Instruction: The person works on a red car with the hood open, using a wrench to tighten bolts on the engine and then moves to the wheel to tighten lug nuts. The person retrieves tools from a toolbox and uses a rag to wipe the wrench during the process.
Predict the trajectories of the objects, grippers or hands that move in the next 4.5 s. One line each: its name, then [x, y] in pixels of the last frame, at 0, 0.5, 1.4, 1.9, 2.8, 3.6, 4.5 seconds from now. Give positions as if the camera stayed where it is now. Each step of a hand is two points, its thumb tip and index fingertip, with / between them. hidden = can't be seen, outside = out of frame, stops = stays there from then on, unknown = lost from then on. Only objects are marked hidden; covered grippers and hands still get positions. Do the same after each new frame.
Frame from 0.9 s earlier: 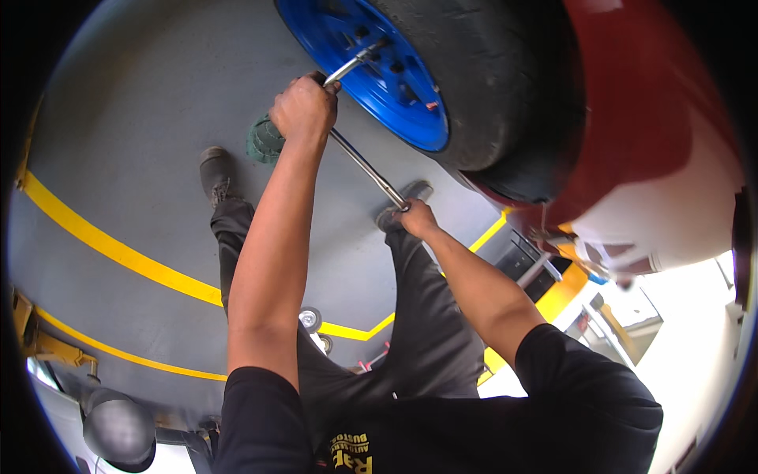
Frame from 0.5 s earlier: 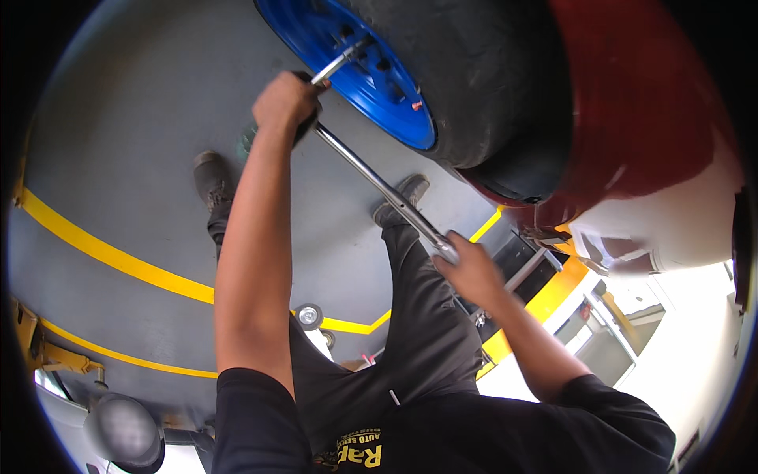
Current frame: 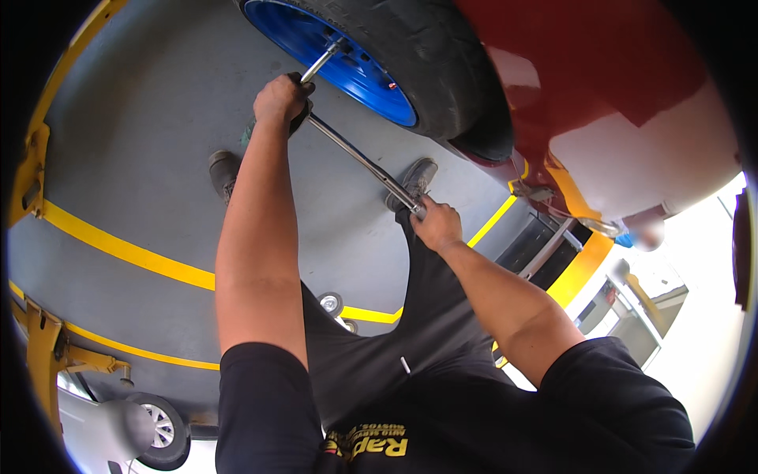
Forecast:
chrome torque wrench with socket extension: [358, 155] [355, 168] [379, 167] [385, 155] [374, 163] [365, 193] [361, 154]
green rag: [249, 134] [278, 132] [280, 146] [327, 129] [313, 140] [289, 166] [303, 130]
left hand: [311, 85]/[299, 84] [312, 89]/[302, 94] [335, 97]/[320, 102] [346, 90]/[332, 99] [338, 96]/[326, 103] [311, 115]/[312, 128] [313, 87]/[303, 93]
right hand: [412, 216]/[422, 200] [424, 250]/[438, 235] [445, 235]/[458, 227] [445, 215]/[457, 209] [432, 223]/[442, 214] [432, 252]/[442, 234] [422, 214]/[429, 198]

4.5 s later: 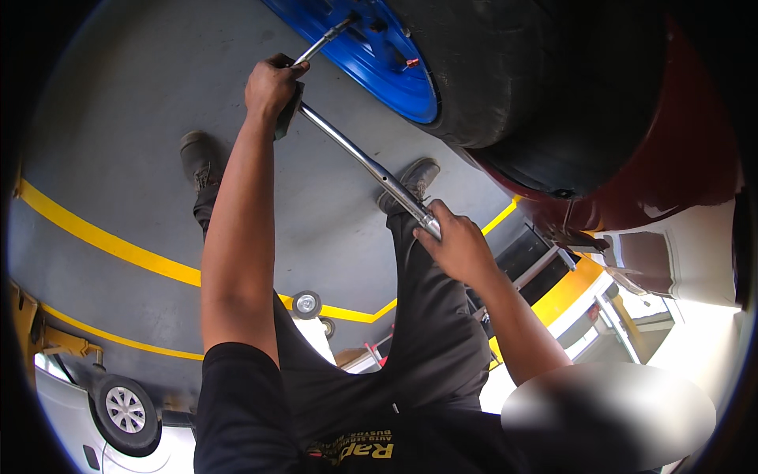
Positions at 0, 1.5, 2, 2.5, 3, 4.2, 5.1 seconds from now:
chrome torque wrench with socket extension: [355, 152] [357, 142] [339, 166] [351, 139] [344, 126] [304, 274] [118, 464]
green rag: [288, 115] [292, 115] [271, 130] [276, 107] [281, 81] [241, 262] [171, 432]
left hand: [306, 64]/[294, 69] [308, 74]/[302, 67] [294, 72]/[292, 82] [292, 41]/[281, 50] [302, 36]/[291, 41] [217, 223]/[225, 226] [150, 429]/[152, 423]
right hand: [421, 234]/[432, 215] [416, 219]/[431, 208] [407, 249]/[427, 233] [423, 222]/[440, 212] [413, 208]/[426, 196] [420, 337]/[424, 299] unknown

